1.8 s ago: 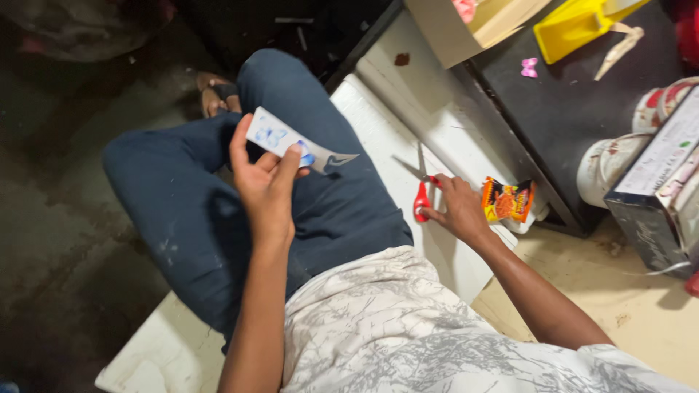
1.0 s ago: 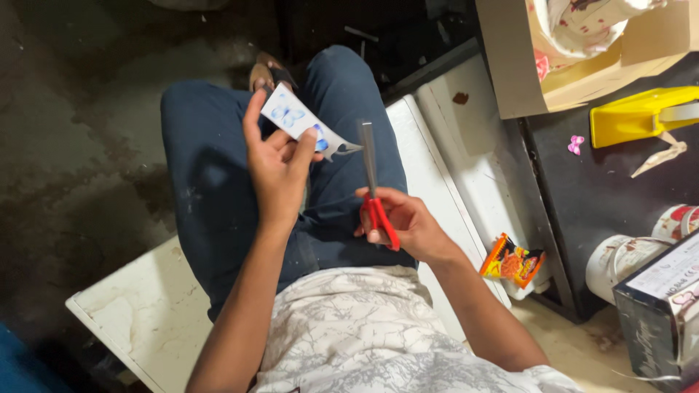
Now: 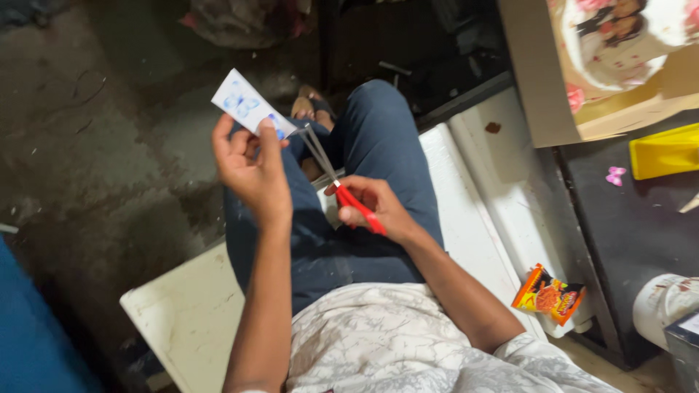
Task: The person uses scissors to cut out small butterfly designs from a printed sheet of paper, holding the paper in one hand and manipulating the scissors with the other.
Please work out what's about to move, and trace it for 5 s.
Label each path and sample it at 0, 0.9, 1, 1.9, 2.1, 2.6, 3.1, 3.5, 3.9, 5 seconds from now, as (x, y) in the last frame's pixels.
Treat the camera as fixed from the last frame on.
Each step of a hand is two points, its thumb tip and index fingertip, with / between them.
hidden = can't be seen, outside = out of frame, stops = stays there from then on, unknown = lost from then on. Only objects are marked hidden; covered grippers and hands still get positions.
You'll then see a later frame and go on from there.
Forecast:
red-handled scissors: (337, 187) (333, 182) (329, 191) (337, 183) (341, 175) stops
white paper with blue butterfly print: (252, 108) (245, 117) (238, 120) (281, 118) (303, 122) (307, 126) (311, 128) (310, 132) (308, 133) (303, 132)
left hand: (267, 124)/(238, 109) (254, 126)/(240, 121) (248, 125)/(233, 122) (292, 131)/(267, 108) (314, 138)/(293, 112) (321, 144)/(297, 119) (325, 146)/(302, 123) (324, 149)/(308, 130) (322, 151)/(305, 127) (317, 150)/(298, 121)
right hand: (339, 213)/(329, 194) (339, 211)/(325, 190) (336, 218)/(324, 196) (347, 213)/(328, 192) (353, 202)/(331, 185) (352, 197)/(330, 173) (352, 199)/(328, 174) (349, 205)/(331, 177) (348, 208)/(333, 178) (340, 208)/(330, 173)

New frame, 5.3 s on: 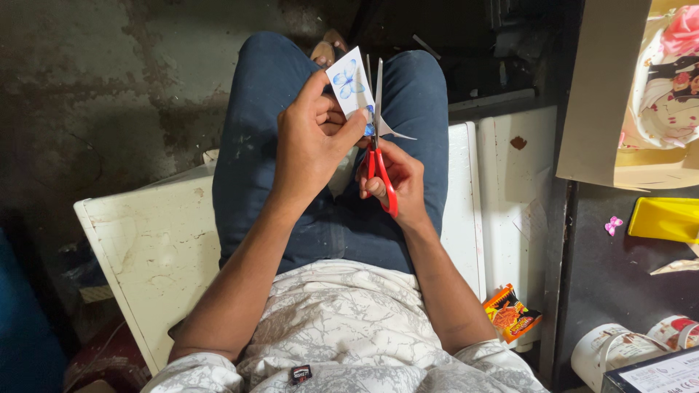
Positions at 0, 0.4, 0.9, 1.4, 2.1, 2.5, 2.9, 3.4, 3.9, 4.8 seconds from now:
white paper with blue butterfly print: (354, 87) (353, 87) (359, 91) (354, 90) (354, 93) (360, 93) (355, 91) (359, 90) (368, 90) (364, 88)
left hand: (364, 113)/(351, 75) (364, 113)/(351, 78) (367, 117)/(355, 78) (363, 116)/(345, 61) (361, 121)/(341, 47) (371, 121)/(357, 77) (360, 123)/(343, 54) (354, 118)/(322, 57) (368, 117)/(348, 76) (363, 115)/(345, 74)
right hand: (368, 183)/(359, 140) (368, 181)/(359, 141) (371, 180)/(362, 140) (368, 180)/(360, 141) (367, 183)/(359, 142) (382, 182)/(362, 144) (369, 181)/(359, 142) (364, 184)/(356, 141) (379, 181)/(362, 142) (369, 176)/(363, 135)

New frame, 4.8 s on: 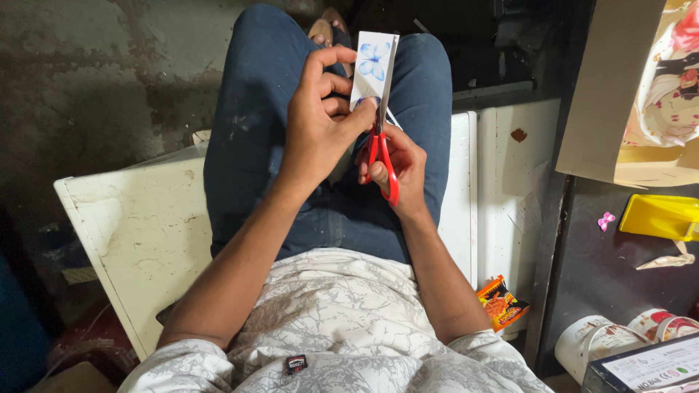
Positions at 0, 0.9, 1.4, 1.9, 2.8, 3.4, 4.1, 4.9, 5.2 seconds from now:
white paper with blue butterfly print: (372, 74) (377, 75) (380, 77) (378, 84) (388, 85) (383, 92) (382, 93) (394, 92) (390, 99)
left hand: (370, 102)/(352, 58) (365, 104)/(368, 56) (369, 108)/(372, 59) (358, 107)/(362, 55) (363, 103)/(365, 73) (358, 104)/(361, 74) (358, 103)/(352, 65) (364, 104)/(366, 76) (360, 102)/(361, 74)
right hand: (373, 166)/(367, 123) (367, 173)/(359, 131) (374, 173)/(362, 131) (367, 180)/(354, 136) (378, 175)/(358, 130) (367, 177)/(355, 132) (366, 178)/(355, 134) (379, 175)/(360, 130) (372, 174)/(359, 132)

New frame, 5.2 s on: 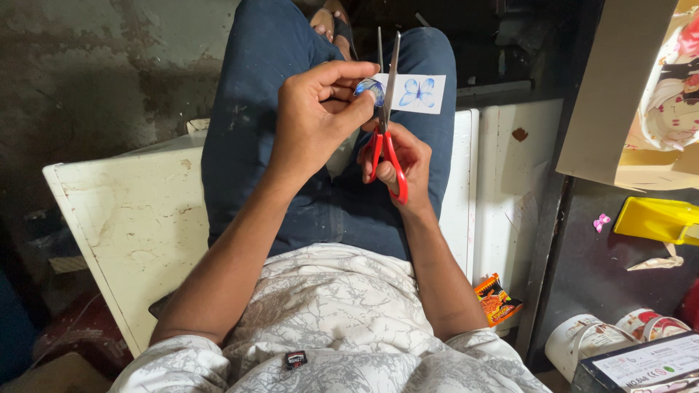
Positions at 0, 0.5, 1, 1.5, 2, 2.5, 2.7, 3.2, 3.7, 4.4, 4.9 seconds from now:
white paper with blue butterfly print: (402, 93) (401, 98) (400, 97) (400, 102) (399, 103) (404, 108) (403, 108) (402, 112) (406, 108) (406, 99) (400, 111)
left hand: (372, 95)/(374, 66) (369, 95)/(375, 67) (370, 95)/(374, 68) (370, 99)/(377, 71) (370, 99)/(375, 73) (377, 104)/(380, 83) (376, 107)/(379, 86) (374, 111)/(377, 92) (381, 112)/(381, 95) (380, 110)/(378, 95) (371, 105)/(375, 83)
right hand: (381, 169)/(366, 126) (380, 172)/(365, 127) (374, 168)/(366, 123) (380, 169)/(368, 128) (375, 169)/(368, 126) (391, 172)/(369, 136) (391, 174)/(370, 131) (394, 177)/(366, 137) (402, 172)/(370, 134) (397, 172)/(367, 130) (390, 174)/(365, 128)

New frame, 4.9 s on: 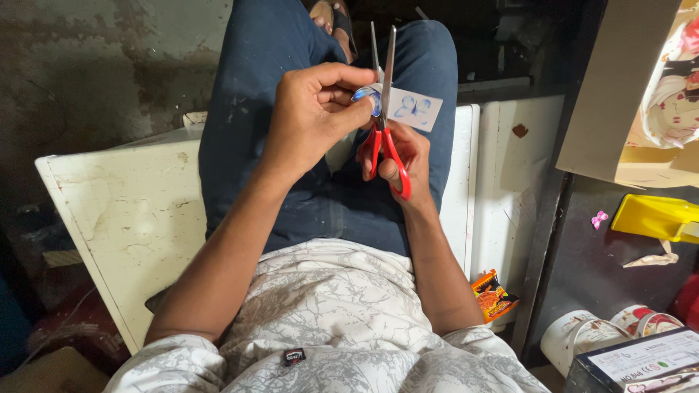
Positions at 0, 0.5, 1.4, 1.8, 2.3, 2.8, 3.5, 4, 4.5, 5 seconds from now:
white paper with blue butterfly print: (401, 106) (401, 111) (397, 114) (395, 117) (388, 115) (392, 116) (388, 112) (384, 111) (379, 110) (375, 105)
left hand: (371, 99)/(376, 77) (372, 99)/(376, 79) (371, 98)/(374, 78) (374, 101)/(376, 76) (366, 96)/(372, 77) (374, 101)/(379, 78) (367, 98)/(370, 80) (366, 101)/(366, 71) (361, 97)/(361, 76) (358, 98)/(359, 72)
right hand: (390, 170)/(365, 123) (394, 170)/(367, 129) (392, 172)/(367, 126) (391, 174)/(385, 109) (386, 178)/(383, 115) (393, 175)/(383, 116) (389, 178)/(373, 129) (384, 176)/(370, 131) (379, 176)/(368, 133) (372, 173)/(390, 94)

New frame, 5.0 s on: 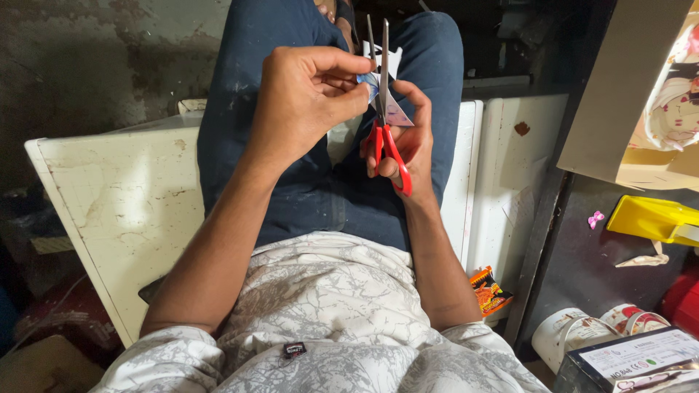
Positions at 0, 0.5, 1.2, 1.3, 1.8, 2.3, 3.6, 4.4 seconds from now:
red-handled scissors: (381, 121) (377, 121) (376, 120) (387, 115) (400, 115) (399, 117) (411, 118) (417, 112)
white paper with blue butterfly print: (384, 96) (378, 95) (362, 84) (359, 81) (359, 77) (358, 68) (388, 81) (393, 64)
left hand: (368, 88)/(370, 61) (363, 90)/(364, 66) (360, 81)/(364, 60) (359, 79)/(365, 60) (359, 76)/(365, 46) (356, 71)/(358, 44) (392, 85)/(387, 57) (397, 70)/(387, 42)
right hand: (379, 166)/(398, 87) (367, 166)/(393, 92) (367, 154)/(387, 105) (378, 154)/(389, 103) (401, 153)/(381, 113) (401, 155)/(384, 118) (403, 160)/(395, 118) (415, 153)/(394, 112)

